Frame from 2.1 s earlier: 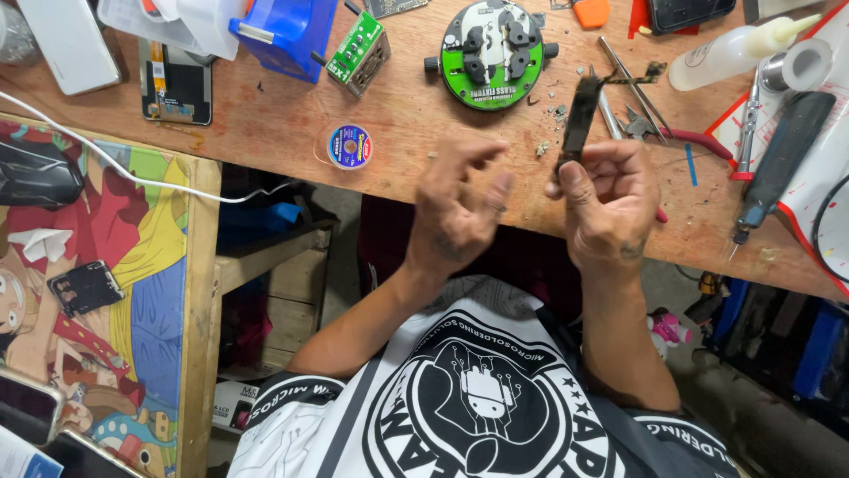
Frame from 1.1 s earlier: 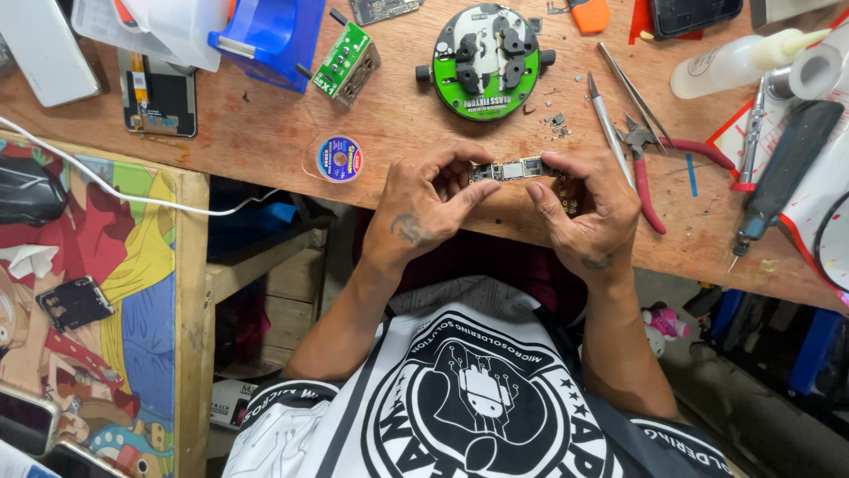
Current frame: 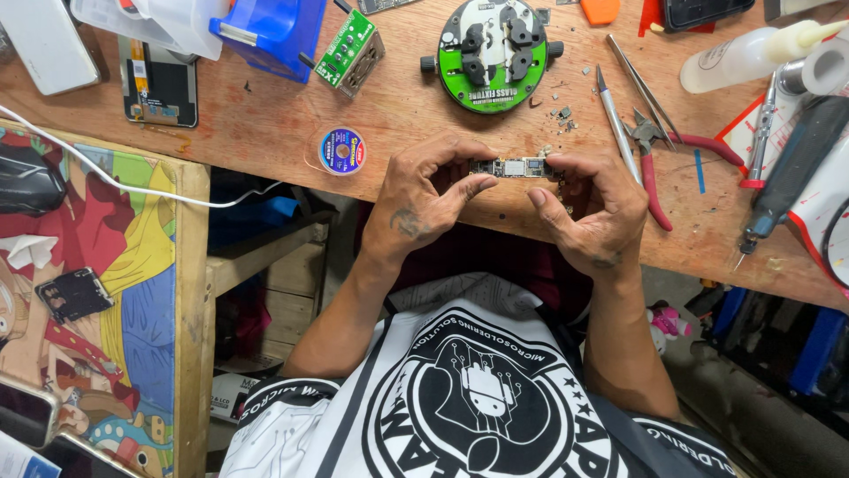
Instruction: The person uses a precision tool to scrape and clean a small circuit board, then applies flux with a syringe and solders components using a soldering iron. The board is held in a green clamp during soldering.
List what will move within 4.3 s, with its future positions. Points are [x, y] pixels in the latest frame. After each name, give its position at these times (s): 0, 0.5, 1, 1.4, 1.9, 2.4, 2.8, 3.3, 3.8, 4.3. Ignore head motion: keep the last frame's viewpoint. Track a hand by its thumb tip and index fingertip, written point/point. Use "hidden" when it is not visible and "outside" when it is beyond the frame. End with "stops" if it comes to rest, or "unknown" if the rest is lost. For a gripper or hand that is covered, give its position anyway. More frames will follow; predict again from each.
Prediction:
narrow phone circuit board: [512, 167] [515, 167] [514, 167] [514, 167] [513, 166] [516, 168] [515, 166] [520, 171] [522, 175] [529, 175]
left hand: [495, 182]/[492, 158] [498, 182]/[493, 157] [496, 184]/[494, 157] [496, 183]/[492, 156] [494, 183]/[492, 156] [494, 184]/[490, 157] [493, 184]/[489, 157] [498, 184]/[494, 157] [508, 184]/[503, 162] [519, 186]/[515, 160]
right hand: [533, 191]/[556, 161] [536, 187]/[558, 161] [538, 186]/[560, 160] [537, 185]/[559, 161] [535, 185]/[558, 161] [538, 183]/[555, 152] [533, 186]/[554, 155] [590, 166]/[621, 138] [610, 130]/[613, 119] [589, 113]/[599, 109]

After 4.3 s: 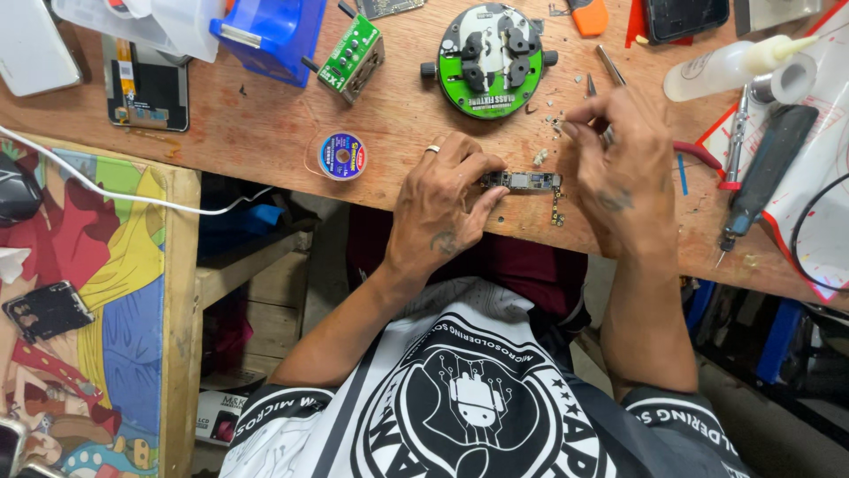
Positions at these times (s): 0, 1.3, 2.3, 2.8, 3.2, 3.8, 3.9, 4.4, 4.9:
narrow phone circuit board: [520, 181] [517, 180] [544, 186] stops
round green clamp fixture: [488, 61] [488, 61] [478, 56] [495, 98] [490, 101] [494, 103] [493, 104] [498, 113] [498, 113]
tiny gray chip: hidden [503, 192] [462, 142] [482, 109] hidden hidden hidden hidden hidden
left hand: [504, 193]/[500, 167] [494, 201]/[495, 183] [458, 149]/[453, 135] [486, 120]/[480, 102] [480, 126]/[471, 93] [486, 107]/[482, 74] [478, 121]/[471, 56] [460, 158]/[454, 85] [440, 125]/[442, 96]
right hand: [569, 123]/[578, 119] [513, 198]/[522, 163] [460, 122]/outside [507, 156]/[540, 41] [513, 136]/[529, 86] [520, 120]/[533, 84] [501, 154]/[527, 91] [518, 145]/[540, 87] [550, 131]/[552, 120]

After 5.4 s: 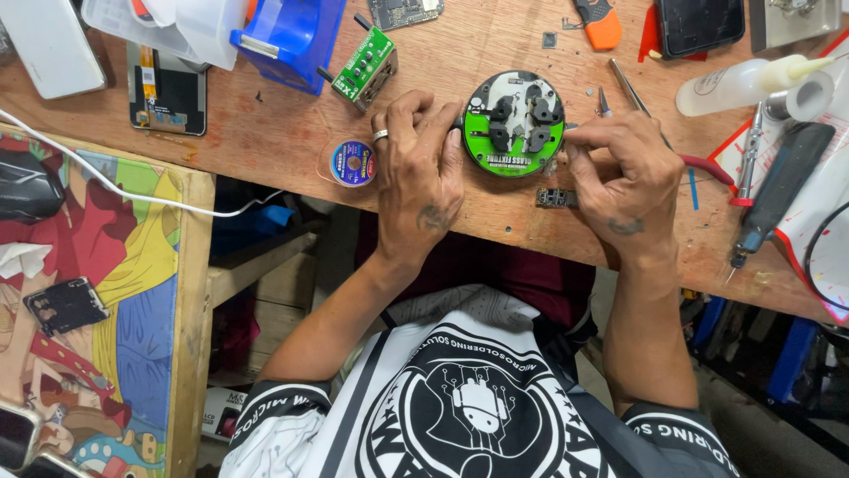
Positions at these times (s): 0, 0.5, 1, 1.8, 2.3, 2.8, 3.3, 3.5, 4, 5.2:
left hand: [455, 134]/[453, 100] [451, 133]/[455, 97] [455, 134]/[458, 103] [499, 158]/[477, 84] [468, 135]/[467, 101] [461, 130]/[465, 108] [461, 132]/[462, 107] [463, 133]/[464, 110] stops
right hand: [569, 143]/[572, 137] [569, 146]/[573, 131] [519, 158]/[522, 152] [547, 98]/[549, 92] [541, 110]/[540, 105] [538, 125]/[533, 111] [538, 129]/[531, 111] [528, 133]/[531, 117] [539, 140]/[538, 121] [582, 131]/[582, 111]

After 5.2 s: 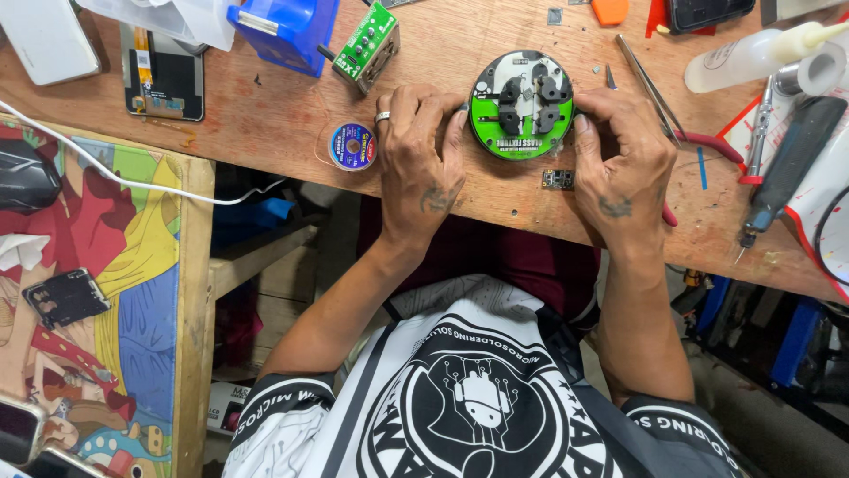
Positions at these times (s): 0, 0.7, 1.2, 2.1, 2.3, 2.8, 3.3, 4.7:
left hand: [461, 117]/[459, 102] [461, 118]/[459, 99] [463, 121]/[459, 103] [461, 120]/[460, 105] [459, 123]/[457, 101] [450, 128]/[453, 95] [457, 125]/[460, 102] [444, 106]/[452, 92]
right hand: [580, 117]/[580, 97] [534, 117]/[537, 99] [545, 118]/[540, 103] [607, 116]/[597, 93] [591, 118]/[581, 101] [596, 122]/[588, 91] [598, 136]/[582, 90] [591, 97]/[575, 86]

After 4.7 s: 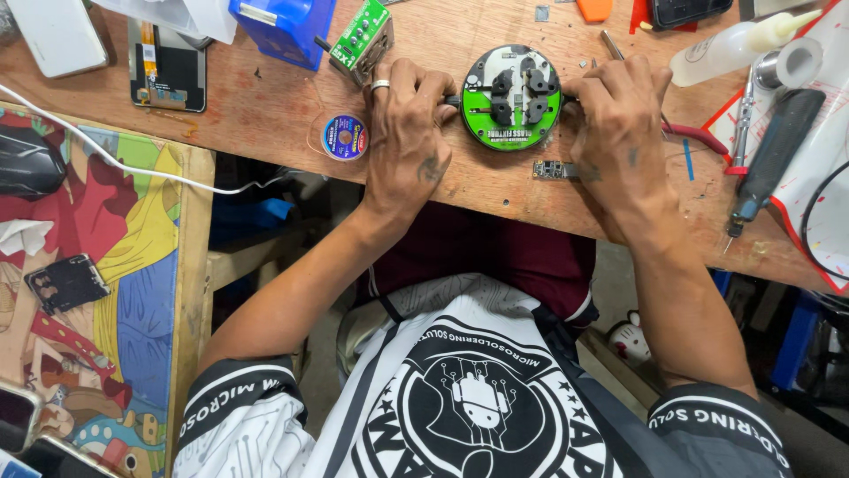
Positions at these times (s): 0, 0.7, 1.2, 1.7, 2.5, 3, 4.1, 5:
round green clamp fixture: [511, 97] [512, 99] [515, 100] [518, 100] [502, 114] [500, 119] stops
gray-handled soldering iron: hidden hidden hidden [827, 187] [634, 202] [623, 208] stops
left hand: [441, 109]/[449, 96] [453, 122]/[447, 105] [464, 133]/[461, 92] [527, 177]/[507, 47] [519, 179]/[465, 61] [517, 185]/[461, 68] [517, 185]/[465, 80] [515, 185]/[465, 82]
right hand: [584, 102]/[569, 91] [818, 28]/[818, 25] unknown

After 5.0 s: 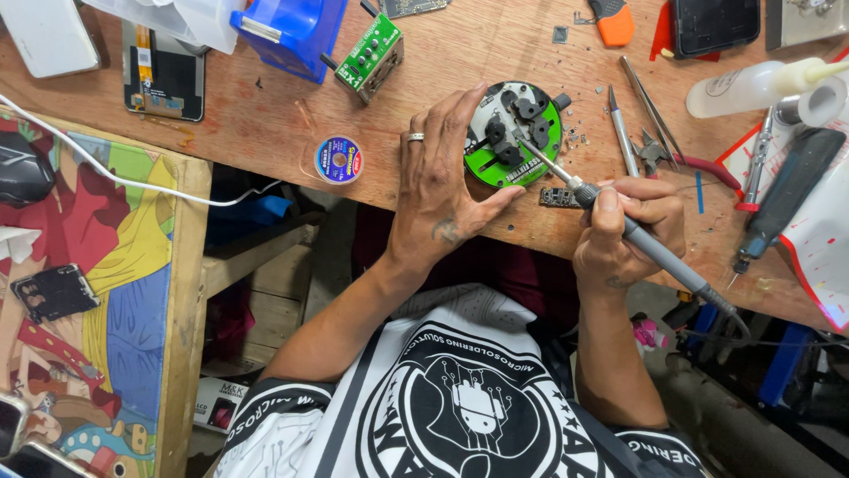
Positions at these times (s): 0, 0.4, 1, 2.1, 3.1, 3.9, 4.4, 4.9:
gray-handled soldering iron: [627, 227] [630, 223] [629, 221] [792, 234] outside outside [730, 275] [694, 254]
left hand: [522, 194]/[477, 88] [524, 193]/[480, 86] [523, 192]/[481, 85] [476, 148]/[470, 144] [670, 236]/[706, 208] [653, 182]/[665, 181] [456, 6]/outside outside
right hand: [612, 190]/[625, 207] [615, 188]/[630, 203] [613, 185]/[626, 200] [804, 252]/[815, 243] outside outside [760, 305]/[751, 280] [711, 272]/[710, 252]

